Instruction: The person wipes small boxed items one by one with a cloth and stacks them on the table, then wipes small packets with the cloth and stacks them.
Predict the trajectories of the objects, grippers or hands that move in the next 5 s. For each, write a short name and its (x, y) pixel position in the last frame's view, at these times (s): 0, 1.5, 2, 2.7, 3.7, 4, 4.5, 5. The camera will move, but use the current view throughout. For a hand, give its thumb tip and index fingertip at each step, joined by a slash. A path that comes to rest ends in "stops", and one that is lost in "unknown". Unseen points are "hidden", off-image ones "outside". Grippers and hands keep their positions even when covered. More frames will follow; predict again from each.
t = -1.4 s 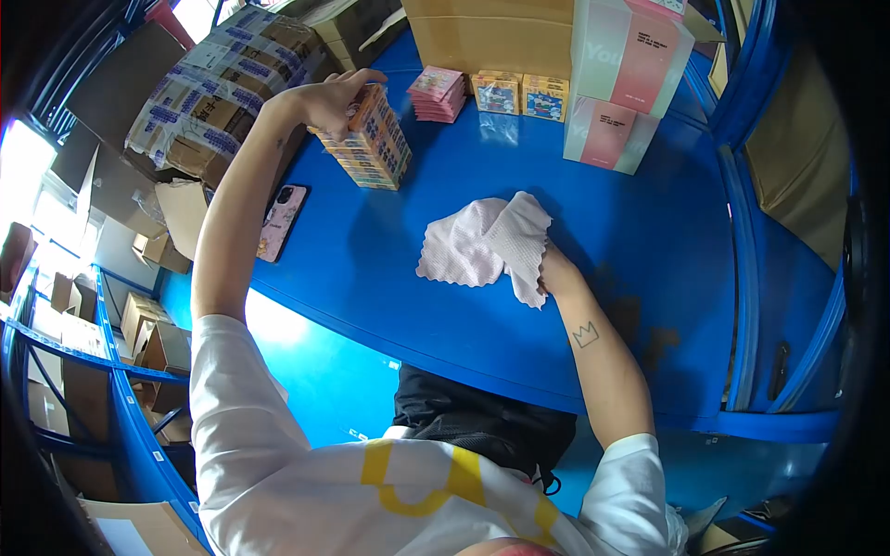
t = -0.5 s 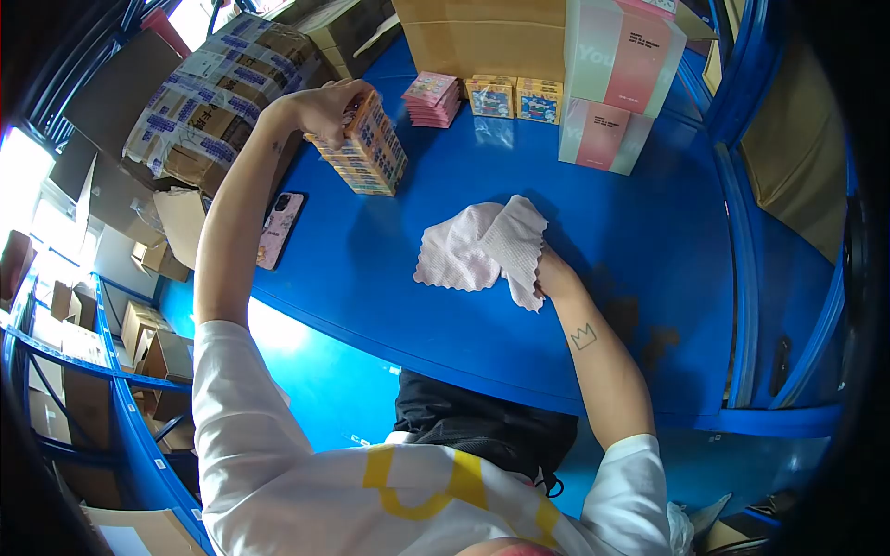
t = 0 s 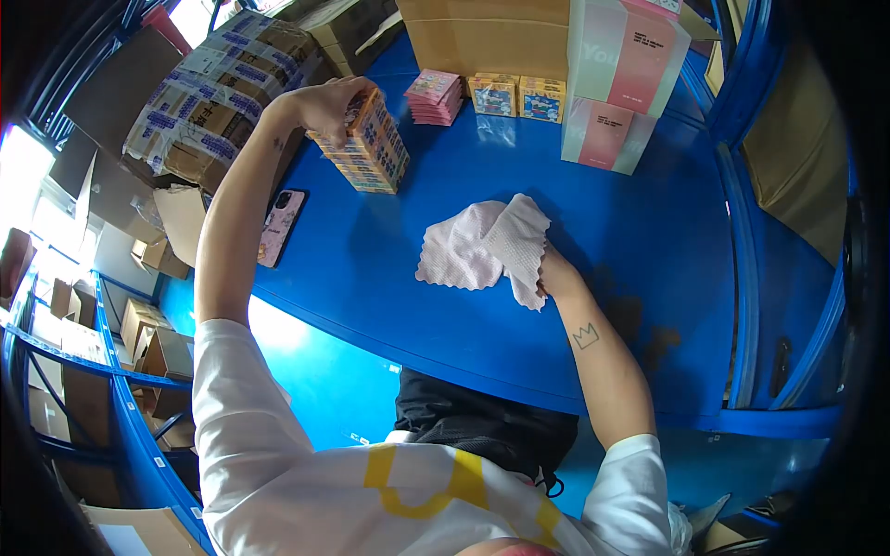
pale pink cloth: (488, 246) (486, 245) (485, 246) (488, 246) (544, 237) (558, 232) (572, 216) (574, 233)
small orange cartoon box: (494, 97) (494, 97) (494, 97) (500, 97) (508, 196) (549, 238) (563, 251) (538, 199)
left hand: (338, 146)/(371, 94) (377, 116)/(340, 75) (380, 109)/(351, 83) (489, 101)/(493, 84) (494, 190)/(494, 161) (545, 257)/(553, 206) (547, 263)/(564, 208) (537, 234)/(547, 189)
right hand: (501, 253)/(502, 244) (504, 272)/(497, 245) (500, 272)/(493, 245) (509, 264)/(504, 256) (587, 257)/(574, 274) (554, 314)/(529, 318) (530, 279)/(519, 259) (532, 213)/(550, 180)

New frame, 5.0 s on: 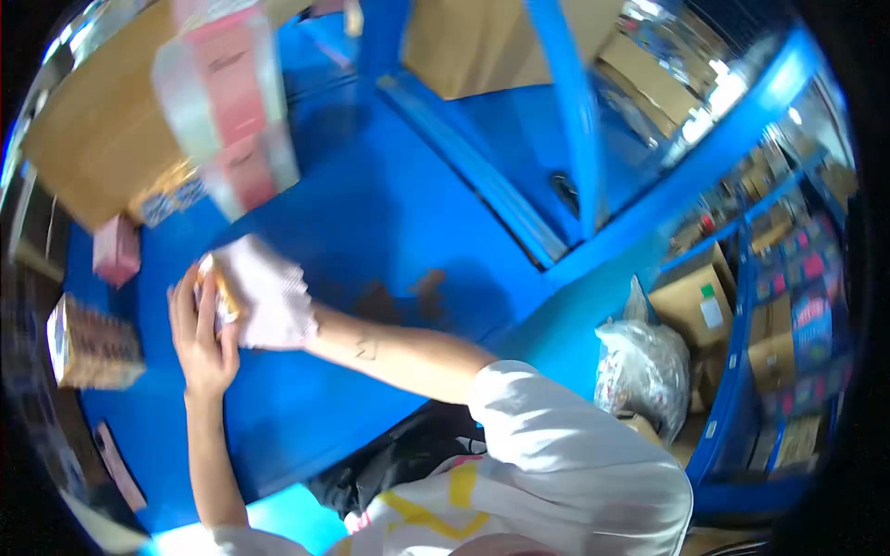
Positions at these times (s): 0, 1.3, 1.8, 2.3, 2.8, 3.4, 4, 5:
pale pink cloth: (264, 295) (260, 315) (253, 271) (246, 302) (239, 307) (225, 323) (223, 321) (231, 310)
small orange cartoon box: (220, 292) (205, 314) (239, 314) (211, 323) (199, 323) (188, 333) (189, 320) (55, 341)
left hand: (243, 320)/(219, 276) (236, 337)/(204, 297) (259, 332)/(235, 291) (252, 339)/(188, 287) (218, 324)/(191, 318) (192, 337)/(176, 312) (224, 347)/(191, 322) (63, 380)/(52, 296)
right hand: (221, 312)/(210, 273) (230, 272)/(200, 282) (246, 258)/(231, 262) (211, 304)/(202, 306) (217, 307)/(207, 305) (192, 353)/(172, 325) (197, 321)/(177, 291) (211, 286)/(201, 279)

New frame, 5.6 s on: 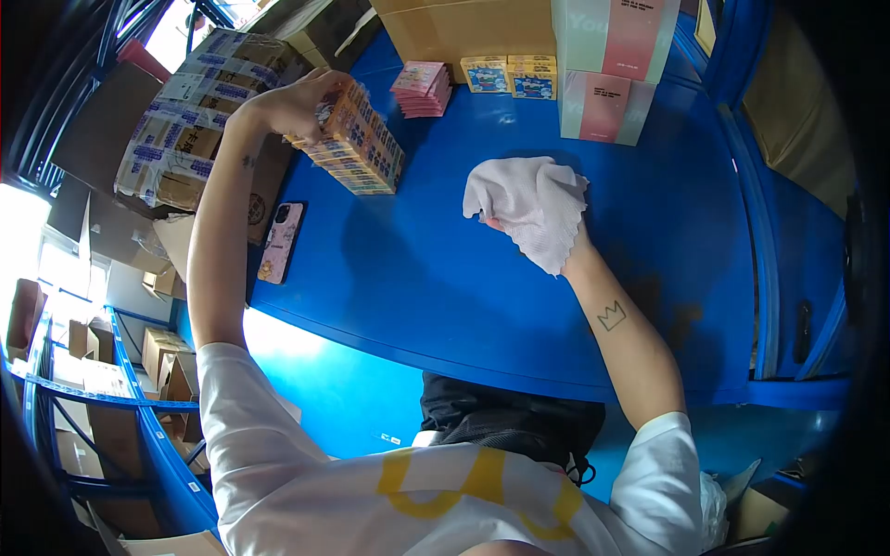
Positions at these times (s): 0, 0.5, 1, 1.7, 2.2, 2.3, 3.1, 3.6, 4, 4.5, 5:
pale pink cloth: (528, 206) (529, 206) (529, 206) (544, 200) (560, 207) (565, 213) (560, 220) (544, 192) (545, 245) (549, 191) (585, 204)
small orange cartoon box: (533, 83) (533, 83) (533, 83) (533, 83) (515, 171) (514, 181) (531, 203) (439, 163) (503, 203) (544, 233) (529, 233)
left hand: (306, 145)/(347, 83) (308, 148)/(350, 82) (308, 144)/(347, 77) (515, 81)/(512, 64) (518, 187)/(509, 169) (541, 235)/(524, 204) (537, 235)/(536, 178) (407, 159)/(434, 145) (507, 222)/(503, 171) (538, 272)/(546, 212) (550, 262)/(536, 192)

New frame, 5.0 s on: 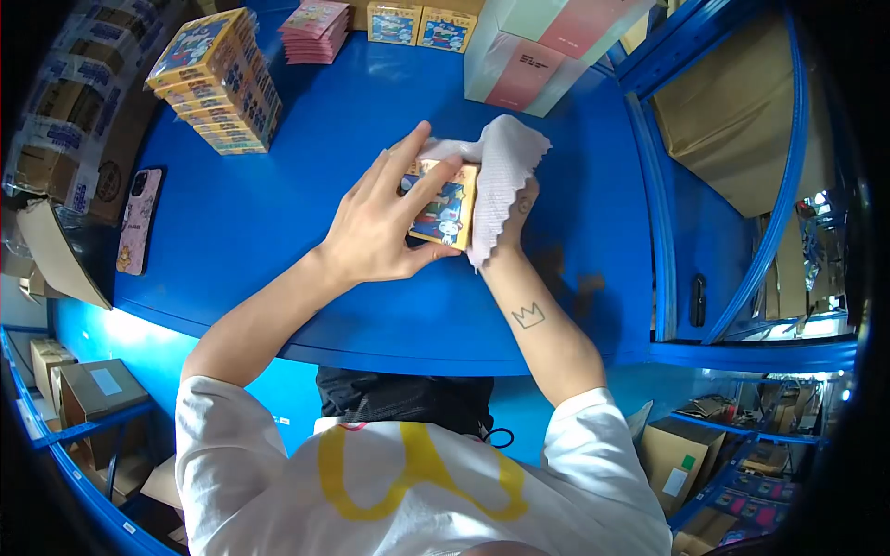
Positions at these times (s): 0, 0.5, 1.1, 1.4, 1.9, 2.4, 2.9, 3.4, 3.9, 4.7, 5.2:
pale pink cloth: (501, 174) (462, 212) (438, 203) (405, 197) (408, 199) (405, 199) (406, 200) (403, 198) (398, 193) (459, 217) (447, 179)
small orange cartoon box: (438, 203) (416, 182) (394, 167) outside (201, 34) (198, 38) (204, 36) (188, 35) stops
small orange cartoon box: (394, 24) (394, 24) (394, 24) (394, 24) (394, 24) (394, 24) (394, 24) (394, 24) (397, 27) (437, 145) (476, 192)
left hand: (465, 238)/(455, 159) (429, 200)/(406, 150) (414, 205)/(401, 117) (194, 21)/outside (223, 35)/(196, 13) (226, 34)/(194, 13) (231, 41)/(196, 13) outside (392, 30)/(393, 12) (452, 165)/(447, 107) (474, 210)/(482, 146)
right hand: (495, 148)/(467, 146) (416, 171)/(410, 148) (416, 178)/(418, 155) (404, 185)/(405, 161) (404, 179)/(408, 157) (405, 174)/(405, 155) (408, 174)/(414, 150) (406, 174)/(397, 151) (399, 201)/(397, 168) (464, 155)/(432, 129) (480, 144)/(438, 123)

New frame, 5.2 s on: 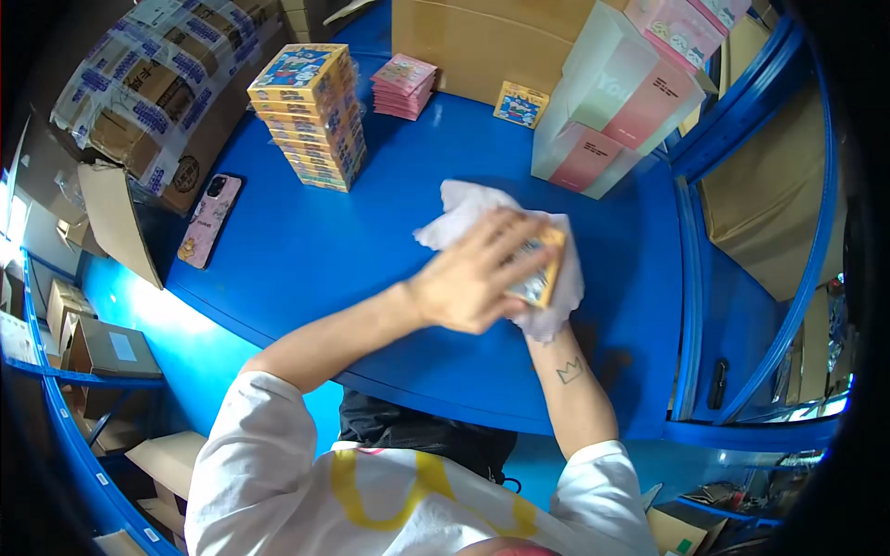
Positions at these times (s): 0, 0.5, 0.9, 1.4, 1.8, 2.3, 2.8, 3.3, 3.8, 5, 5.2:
pale pink cloth: (508, 250) (538, 282) (522, 292) (530, 269) (522, 233) (519, 260) (505, 262) (492, 244) (478, 258) (464, 257) (462, 256)
small orange cartoon box: (531, 265) (518, 232) (519, 252) (527, 263) (523, 266) (497, 225) (487, 231) (498, 263) (403, 182) (299, 59) (295, 58)
left hand: (527, 282)/(542, 227) (524, 282)/(540, 234) (520, 292)/(539, 247) (526, 302)/(545, 256) (527, 313)/(546, 254) (509, 254)/(522, 210) (499, 245)/(525, 219) (518, 300)/(537, 240) (433, 246)/(439, 111) (275, 88)/(334, 29) (269, 87)/(335, 29)
right hand: (541, 224)/(507, 198) (495, 249)/(504, 207) (481, 260)/(524, 215) (552, 243)/(524, 212) (547, 245)/(526, 213) (531, 222)/(503, 208) (513, 227)/(489, 218) (541, 224)/(511, 208) (514, 221)/(502, 215) (489, 234)/(485, 224) (489, 235)/(482, 227)

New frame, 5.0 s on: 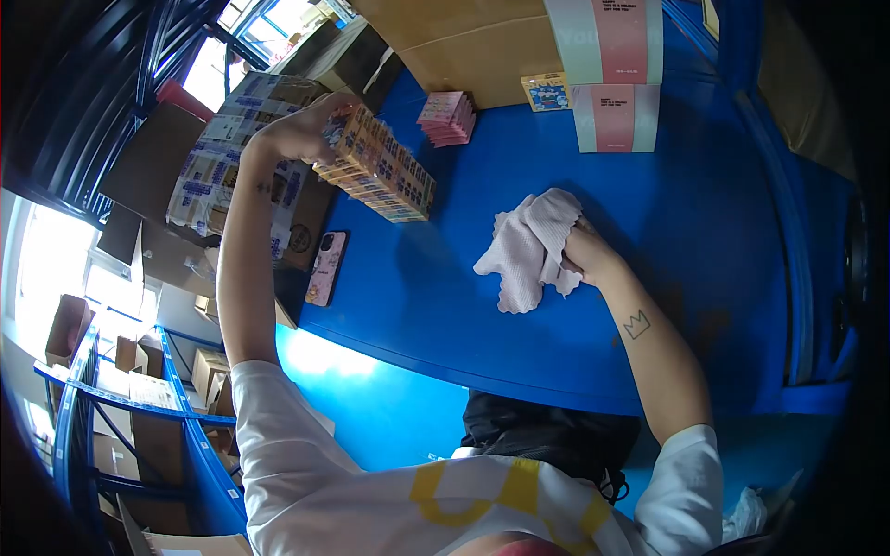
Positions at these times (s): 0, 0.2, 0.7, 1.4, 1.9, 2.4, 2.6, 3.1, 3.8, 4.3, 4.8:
pale pink cloth: (530, 247) (529, 248) (530, 247) (530, 247) (531, 247) (572, 215) (575, 216) (589, 234) (592, 239) (576, 239) (574, 232)
small orange cartoon box: (547, 93) (547, 93) (547, 93) (547, 93) (547, 93) (535, 95) (505, 90) (560, 213) (578, 239) (540, 231) (550, 242)
left hand: (327, 162)/(353, 103) (324, 162)/(354, 103) (325, 161)/(355, 102) (333, 168)/(357, 104) (450, 114)/(439, 60) (528, 103)/(522, 80) (504, 99)/(493, 87) (577, 236)/(572, 195) (578, 268)/(591, 217) (554, 245)/(559, 185) (565, 266)/(557, 194)
right hand: (540, 219)/(546, 213) (541, 221)/(546, 216) (539, 220)/(547, 213) (543, 224)/(548, 216) (538, 218)/(531, 213) (598, 196)/(569, 189) (588, 185)/(555, 176) (578, 192)/(548, 175) (548, 215)/(524, 202) (555, 213)/(537, 189) (568, 205)/(541, 195)

